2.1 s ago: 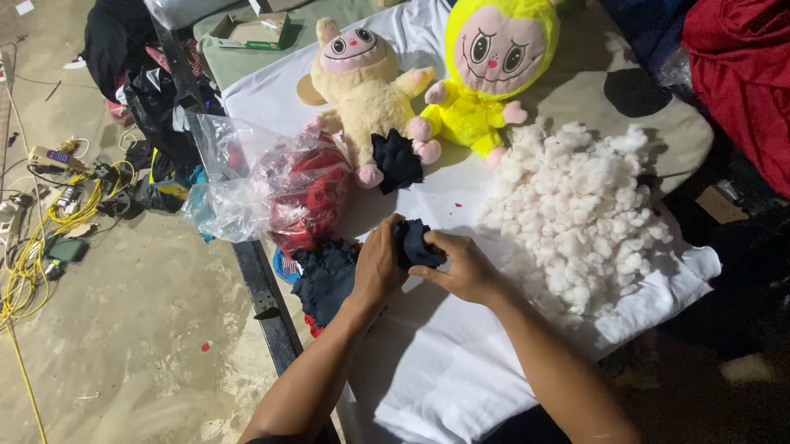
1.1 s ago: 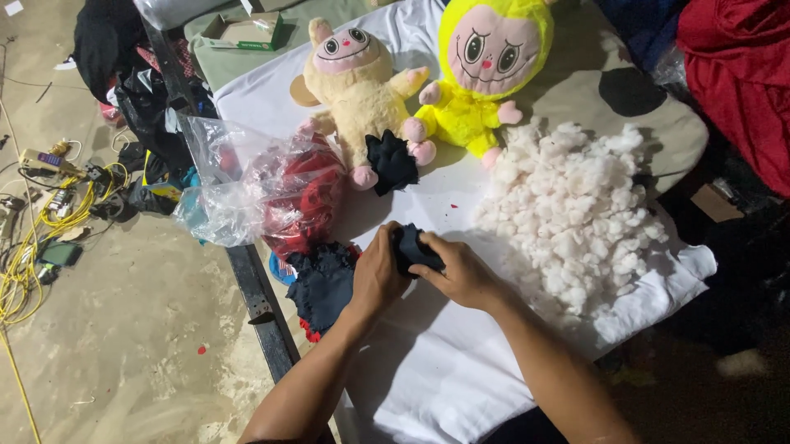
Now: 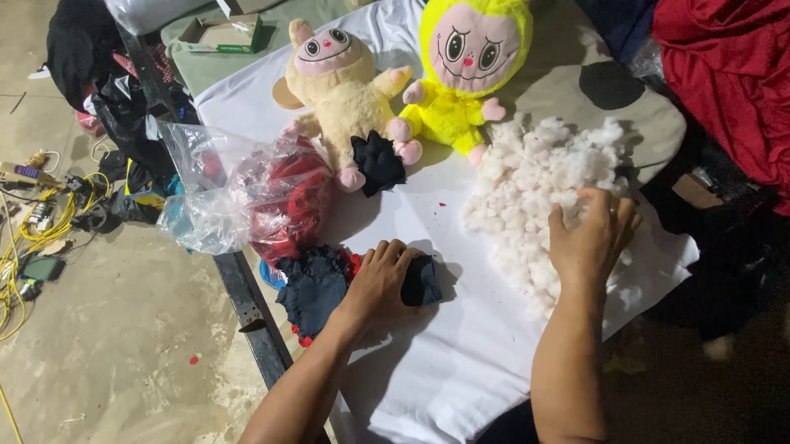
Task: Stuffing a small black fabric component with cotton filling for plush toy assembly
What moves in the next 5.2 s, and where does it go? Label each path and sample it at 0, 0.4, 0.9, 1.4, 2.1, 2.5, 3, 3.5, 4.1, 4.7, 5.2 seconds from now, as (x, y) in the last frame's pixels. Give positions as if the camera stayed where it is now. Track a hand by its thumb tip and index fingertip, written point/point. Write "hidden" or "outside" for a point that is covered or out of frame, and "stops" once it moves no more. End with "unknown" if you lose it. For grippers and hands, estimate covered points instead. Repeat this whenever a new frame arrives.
small white cotton tuft: hidden hidden (600, 188) (435, 233) (423, 239) (415, 247) (422, 240) (410, 246) stops
left hand: (429, 310)/(420, 254) (436, 286)/(415, 247) (417, 255)/(406, 231) (427, 262)/(414, 223) (408, 244)/(411, 238) (416, 252)/(411, 234) (419, 252)/(419, 239) (409, 249)/(400, 226) (416, 252)/(410, 251) (406, 245)/(409, 245) (410, 248)/(411, 236)
right hand: (556, 215)/(580, 199) (563, 178)/(589, 144) (597, 180)/(601, 175) (440, 226)/(434, 225) (434, 247)/(429, 225) (421, 244)/(418, 245) (423, 239)/(428, 233) (413, 245)/(413, 246) (413, 251)/(413, 250) (417, 243)/(413, 251) (416, 246)/(419, 246)

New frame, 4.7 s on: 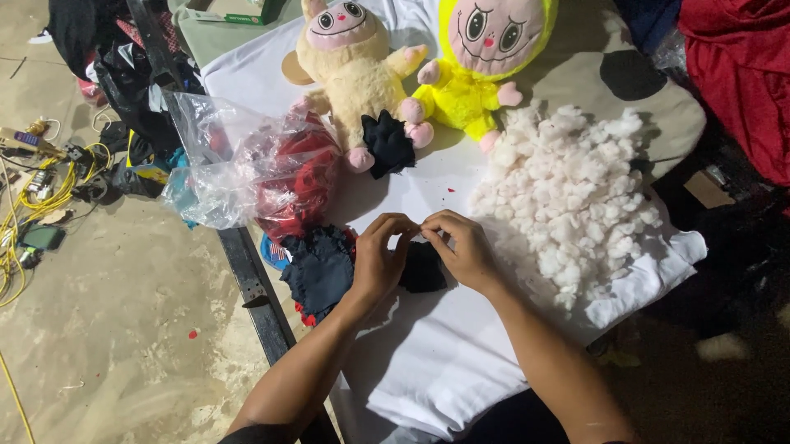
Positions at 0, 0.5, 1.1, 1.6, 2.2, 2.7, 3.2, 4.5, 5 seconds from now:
small black fabric piece: (423, 268) (423, 268) (420, 259) (417, 244) (417, 244) (418, 245) (420, 248) (431, 256) (421, 256)
small white cotton tuft: (420, 232) (422, 234) (458, 218) (431, 233) hidden hidden hidden hidden hidden
left hand: (415, 230)/(418, 230) (418, 234)/(419, 221) (422, 287)/(427, 229) (422, 272)/(420, 210) (414, 259)/(413, 225) (407, 263)/(409, 226) (421, 262)/(413, 233) (419, 269)/(433, 219) (416, 283)/(418, 231)
right hand: (425, 228)/(421, 236) (425, 231)/(428, 232) (455, 214)/(461, 215) (431, 234)/(440, 227) (408, 265)/(419, 246) (409, 265)/(422, 253) (423, 264)/(443, 273) (428, 265)/(458, 277) (467, 228)/(466, 205)

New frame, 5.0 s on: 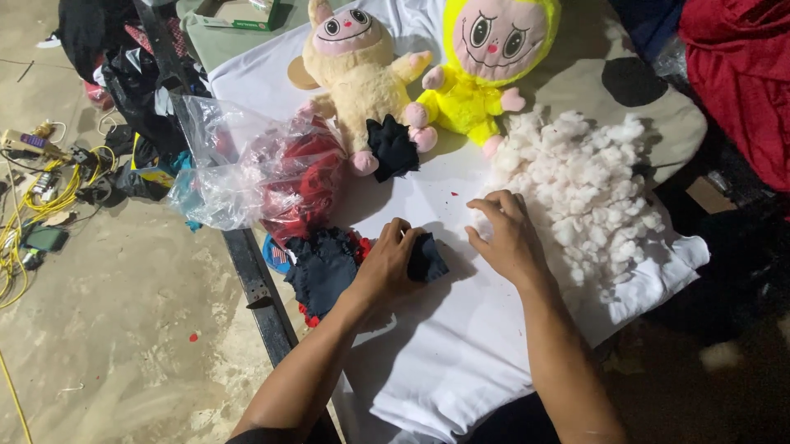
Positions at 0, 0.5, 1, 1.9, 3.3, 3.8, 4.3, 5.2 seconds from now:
small white cotton tuft: (478, 223) (469, 232) (446, 239) (441, 234) (438, 279) (425, 257) (425, 241) (450, 233)
left hand: (419, 284)/(422, 232) (442, 303)/(428, 243) (441, 256)/(441, 226) (424, 240)/(427, 233) (431, 281)/(430, 275) (416, 266)/(415, 257) (423, 233)/(426, 239) (439, 289)/(433, 239)
right hand: (471, 231)/(471, 207) (473, 243)/(466, 217) (447, 247)/(442, 236) (455, 236)/(440, 213) (442, 282)/(447, 279) (483, 279)/(495, 269) (478, 207)/(464, 206) (458, 219)/(442, 223)

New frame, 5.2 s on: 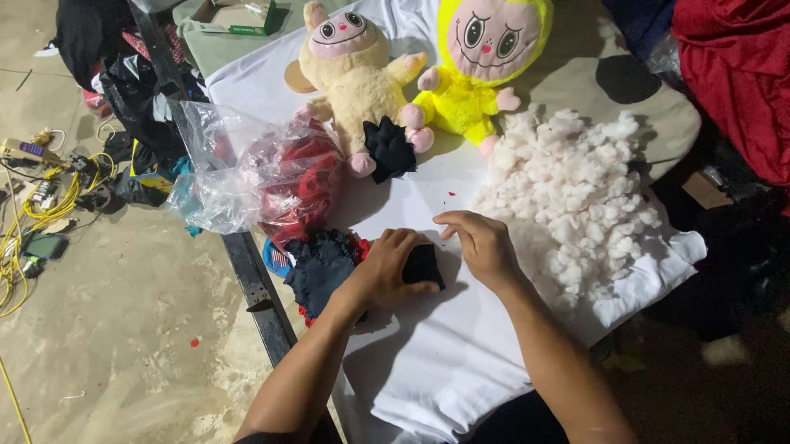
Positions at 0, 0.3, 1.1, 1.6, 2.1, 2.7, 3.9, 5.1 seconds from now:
small black fabric piece: (420, 266) (419, 270) (416, 247) (417, 245) (417, 240) (423, 242) (419, 240) (420, 255)
left hand: (435, 290)/(428, 241) (418, 306)/(426, 241) (420, 276)/(420, 218) (419, 273)/(419, 218) (416, 267)/(412, 203) (420, 269)/(420, 205) (406, 230)/(416, 229) (409, 245)/(413, 244)
right hand: (452, 220)/(436, 224) (438, 232)/(441, 232) (445, 230)/(443, 230) (444, 237)/(443, 237) (443, 233)/(439, 226) (445, 221)/(440, 216) (428, 240)/(432, 242) (412, 271)/(440, 275)

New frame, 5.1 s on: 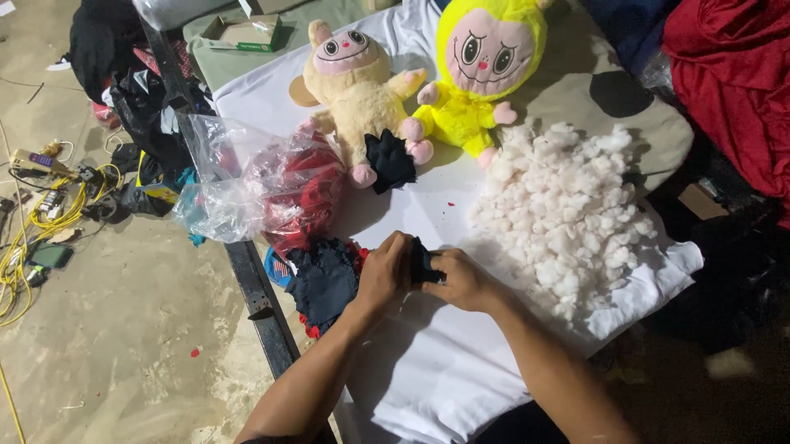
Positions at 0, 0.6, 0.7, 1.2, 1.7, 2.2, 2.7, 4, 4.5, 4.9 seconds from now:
small white cotton tuft: hidden hidden hidden hidden hidden hidden (450, 251) (442, 249) (439, 247) (463, 225)
left hand: (409, 254)/(414, 252) (407, 246)/(417, 248) (408, 243)/(416, 246) (420, 256)/(424, 259) (420, 248)/(424, 242) (424, 268)/(402, 233) (426, 279)/(414, 242) stops
right hand: (413, 279)/(440, 283) (414, 278)/(437, 288) (411, 273)/(435, 281) (427, 284)/(439, 294) (432, 272)/(435, 283) (476, 225)/(473, 204) (456, 251)/(453, 250) (443, 243)/(440, 242) (445, 244)/(434, 235) (468, 229)/(458, 225)

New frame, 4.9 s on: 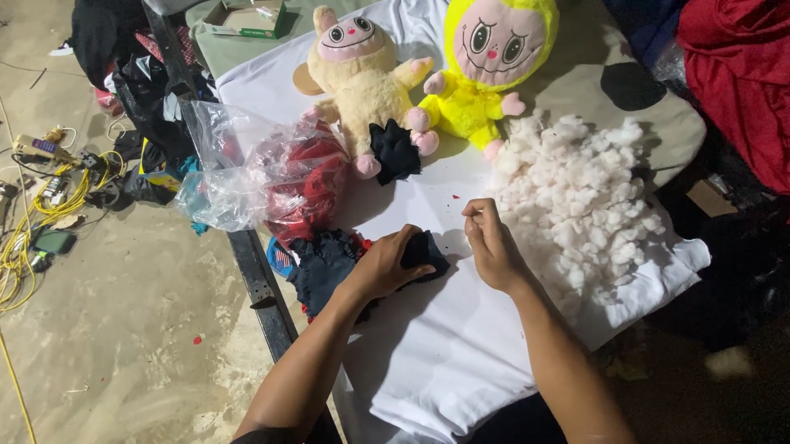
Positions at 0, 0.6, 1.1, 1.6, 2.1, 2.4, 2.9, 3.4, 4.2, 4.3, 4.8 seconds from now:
small white cotton tuft: (468, 218) (443, 241) (439, 239) (443, 243) hidden hidden hidden hidden hidden hidden hidden
left hand: (429, 270)/(420, 236) (429, 266)/(421, 228) (420, 268)/(424, 230) (422, 267)/(423, 231) (429, 251)/(426, 230) (413, 235)/(422, 237) (414, 241)/(420, 246) (419, 243)/(422, 250) (418, 237)/(423, 237) (400, 227)/(413, 224) (405, 246)/(417, 237)
right hand: (473, 222)/(463, 219) (443, 241)/(455, 241) (442, 237)/(443, 237) (454, 242)/(440, 237) (432, 261)/(433, 254) (427, 262)/(436, 264) (418, 281)/(438, 283) (425, 282)/(444, 294) (451, 239)/(434, 247) (478, 220)/(460, 213) (471, 253)/(470, 242)

